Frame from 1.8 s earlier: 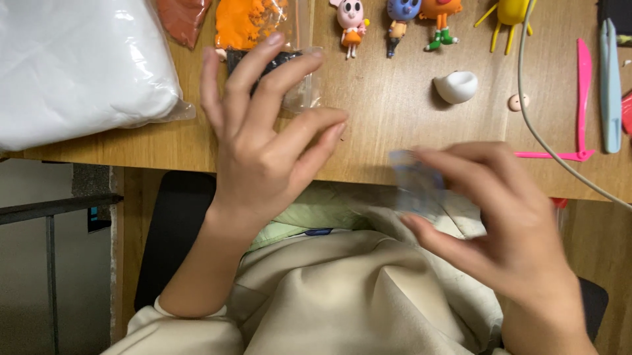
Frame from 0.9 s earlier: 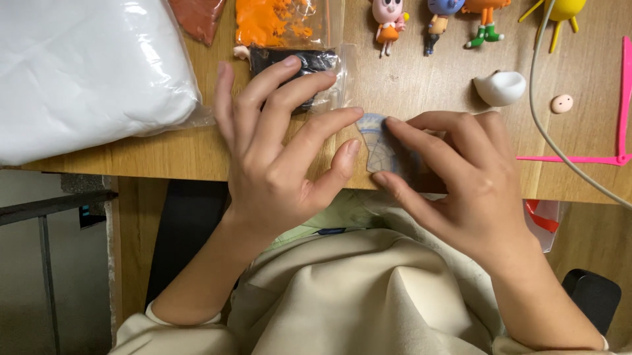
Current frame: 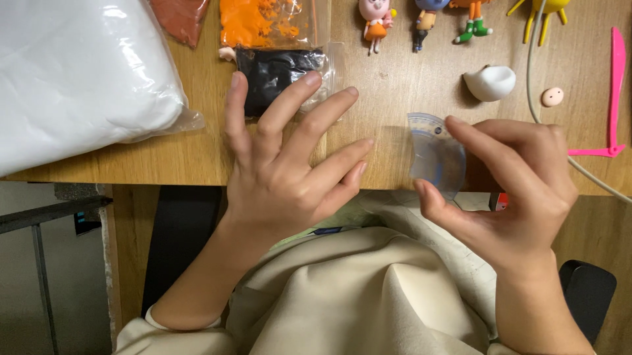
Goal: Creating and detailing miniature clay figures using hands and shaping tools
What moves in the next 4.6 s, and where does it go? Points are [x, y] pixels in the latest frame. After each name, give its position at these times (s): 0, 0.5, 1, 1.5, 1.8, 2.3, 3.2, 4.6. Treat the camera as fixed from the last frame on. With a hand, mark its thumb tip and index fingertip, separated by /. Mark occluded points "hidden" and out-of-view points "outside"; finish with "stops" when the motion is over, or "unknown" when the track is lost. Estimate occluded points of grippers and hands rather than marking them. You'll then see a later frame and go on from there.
clear broken protractor: [436, 156] [392, 155] [393, 149] [388, 153] [386, 153] [391, 151] [390, 147] [393, 154]
left hand: [365, 147]/[364, 151] [355, 142]/[361, 128] [349, 138]/[357, 124] [352, 138]/[358, 127] [352, 137]/[357, 128] [355, 137]/[359, 131] [356, 140]/[358, 133] [354, 140]/[352, 138]
right hand: [416, 173]/[454, 126] [377, 177]/[383, 142] [384, 175]/[384, 144] [385, 175]/[383, 146] [389, 175]/[390, 157] [398, 175]/[394, 158] [399, 169]/[393, 152] [403, 178]/[397, 166]

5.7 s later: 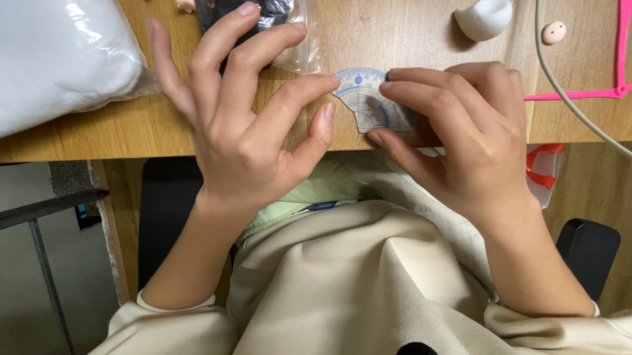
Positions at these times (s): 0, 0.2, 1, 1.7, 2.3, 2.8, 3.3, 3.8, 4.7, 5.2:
clear broken protractor: [371, 100] [376, 104] [391, 115] outside hidden outside stops
tiny black clay sliver: hidden hidden hidden hidden hidden hidden [369, 94] [399, 96] [474, 100] [476, 103]
left hand: [330, 89]/[331, 85] [329, 88]/[330, 87] [332, 90]/[330, 88] [348, 101]/[339, 93] [344, 86]/[335, 82] [343, 96]/[336, 89] [344, 90]/[343, 91] [341, 87]/[343, 90] [485, 89]/[483, 70] [489, 94]/[485, 89]
right hand: [369, 125]/[389, 88] [379, 127]/[395, 104] [396, 139]/[424, 109] outside outside outside [387, 97]/[389, 76] [389, 122]/[399, 75] [589, 93]/[456, 106] [592, 104]/[468, 112]

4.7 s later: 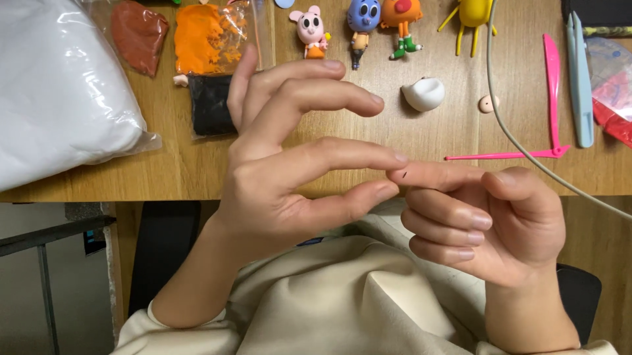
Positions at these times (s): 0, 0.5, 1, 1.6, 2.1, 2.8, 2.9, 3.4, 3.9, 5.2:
tiny black clay sliver: [405, 175] [402, 180] [401, 184] [397, 184] [395, 184] [394, 183] [395, 182] hidden hidden [396, 166]
left hand: [390, 178]/[396, 160] [404, 177]/[404, 172] [406, 176]/[400, 177] [401, 170]/[397, 176] [394, 183]/[397, 173] [393, 182]/[392, 173] [394, 182]/[393, 171] [396, 179]/[391, 171] [393, 178]/[390, 168] [395, 172]/[393, 154]
right hand: [489, 176]/[393, 178] [494, 184]/[403, 183] [492, 191]/[405, 186] [493, 201]/[401, 182] [507, 210]/[399, 181] [502, 217]/[397, 181] [506, 219]/[399, 181] [506, 227]/[399, 173] [502, 227]/[397, 173] [475, 210]/[402, 165]

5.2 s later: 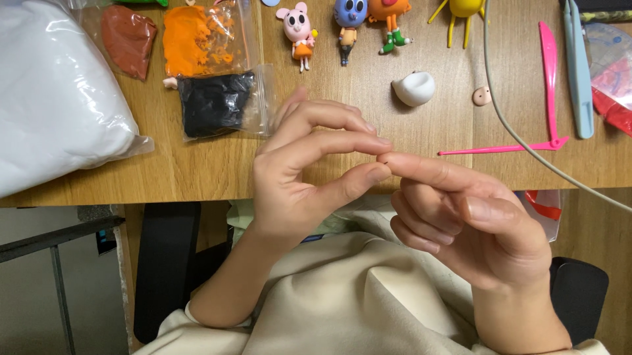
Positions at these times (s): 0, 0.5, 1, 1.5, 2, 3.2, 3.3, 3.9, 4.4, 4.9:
tiny black clay sliver: [386, 162] [386, 166] [388, 162] [389, 164] hidden [370, 164] [376, 166] [392, 163] [398, 167] [402, 169]
left hand: [385, 168]/[382, 150] [382, 170]/[382, 157] [385, 166]/[384, 154] [387, 166]/[380, 150] [383, 171]/[382, 145] [362, 174]/[497, 120] [368, 175]/[501, 123] [383, 159]/[499, 123] [397, 162]/[497, 129] [402, 166]/[504, 125]
right hand: [466, 205]/[393, 160] [468, 203]/[388, 165] [466, 194]/[384, 163] [466, 190]/[376, 166] [460, 197]/[382, 159] [458, 229]/[455, 208] [442, 234]/[451, 194] [392, 219]/[414, 170] [395, 214]/[419, 167] [395, 218]/[421, 168]

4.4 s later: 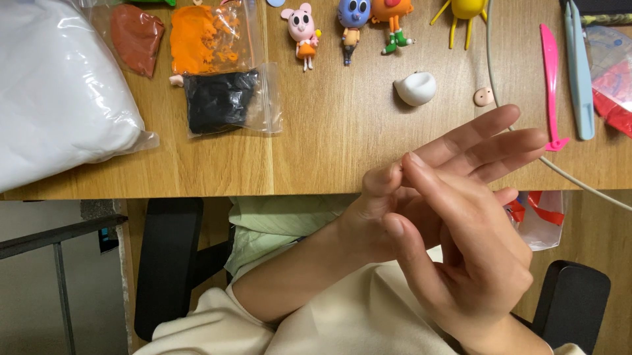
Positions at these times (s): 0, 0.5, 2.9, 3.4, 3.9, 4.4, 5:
tiny black clay sliver: [399, 168] [403, 170] [355, 116] [345, 141] [379, 180] [386, 167] [396, 167]
light blue tweezers: [579, 69] [579, 69] hidden outside [525, 217] [518, 195] [516, 194]
left hand: [398, 161]/[498, 131] [402, 165]/[505, 127] [351, 118]/[565, 188] [335, 152]/[538, 179] [376, 175]/[524, 176] [385, 160]/[494, 176] [392, 165]/[447, 199]

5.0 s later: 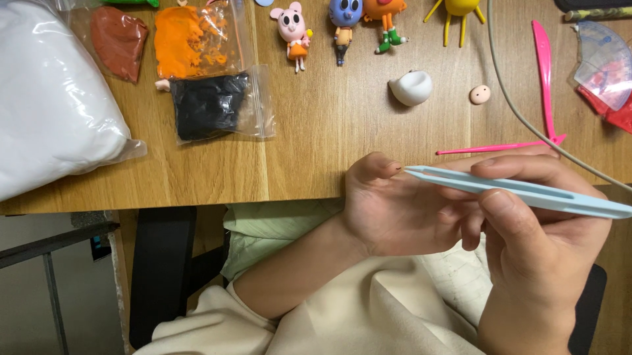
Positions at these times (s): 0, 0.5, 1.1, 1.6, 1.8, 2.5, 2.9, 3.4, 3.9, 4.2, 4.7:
tiny black clay sliver: [399, 168] [400, 168] [401, 168] [403, 169] [415, 171] [505, 107] [519, 98] [529, 100] [515, 106] [497, 106] [488, 113]
light blue tweezers: [520, 191] [516, 191] [518, 191] [520, 191] [532, 186] outside outside outside outside [619, 46] [603, 53]
left hand: [395, 166]/[453, 199] [396, 164]/[450, 200] [397, 165]/[448, 199] [399, 162]/[453, 199] [397, 159]/[476, 190] [469, 220]/[488, 153] [496, 106]/[492, 85] [500, 85]/[489, 84] [489, 78]/[490, 76] [464, 99]/[464, 82] [465, 103]/[463, 78]
right hand: [488, 192]/[485, 173] [486, 189]/[485, 169] [487, 187]/[483, 169] [489, 187]/[484, 171] [509, 183]/[499, 169] [601, 80]/[577, 72] [622, 51]/[589, 49] outside/[598, 49] [615, 63]/[581, 58] [579, 65]/[551, 66] [573, 71]/[541, 72]

